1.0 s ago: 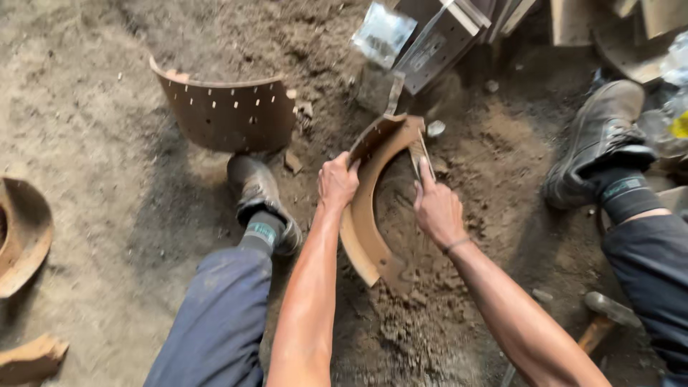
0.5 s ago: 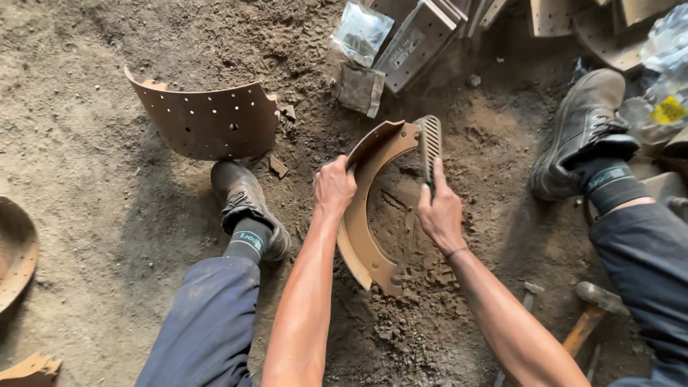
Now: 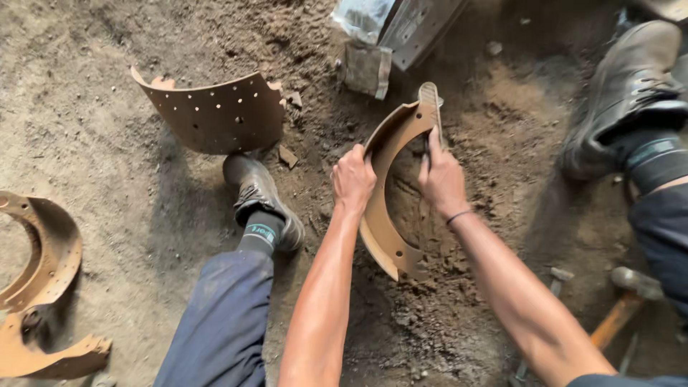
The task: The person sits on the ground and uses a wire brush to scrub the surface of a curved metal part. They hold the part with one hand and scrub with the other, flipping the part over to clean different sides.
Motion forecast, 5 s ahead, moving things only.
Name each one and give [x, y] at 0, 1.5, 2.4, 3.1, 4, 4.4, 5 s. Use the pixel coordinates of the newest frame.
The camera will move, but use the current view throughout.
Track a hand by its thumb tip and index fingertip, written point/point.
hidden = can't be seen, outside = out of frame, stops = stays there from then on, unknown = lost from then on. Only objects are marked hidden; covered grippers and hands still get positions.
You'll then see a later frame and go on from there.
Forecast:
wire brush: [432, 116] [430, 117] [434, 114] [422, 151] [409, 236] [405, 225] [436, 255]
right hand: [426, 164]/[437, 130] [432, 162]/[419, 182] [434, 141]/[415, 165] [423, 171]/[407, 193] [423, 238]/[443, 252] [420, 221]/[438, 237] [455, 254]/[468, 256]

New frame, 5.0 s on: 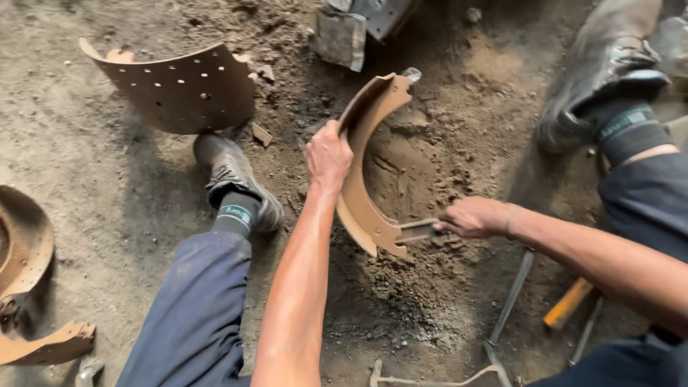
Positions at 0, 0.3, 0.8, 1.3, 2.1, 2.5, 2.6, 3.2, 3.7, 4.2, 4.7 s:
wire brush: [417, 229] [394, 209] [420, 255] [422, 255] [424, 242] [433, 252] [435, 255] [438, 254] [426, 245] [433, 251] [432, 247]
right hand: [436, 227]/[449, 228] [409, 213]/[427, 221] [429, 261]/[424, 261] [434, 269]/[435, 268] [437, 247]/[449, 257] [447, 259]/[456, 274] [446, 261]/[456, 275] [448, 257]/[456, 264] [437, 249]/[450, 258] [438, 252]/[448, 259] [444, 258]/[453, 266]

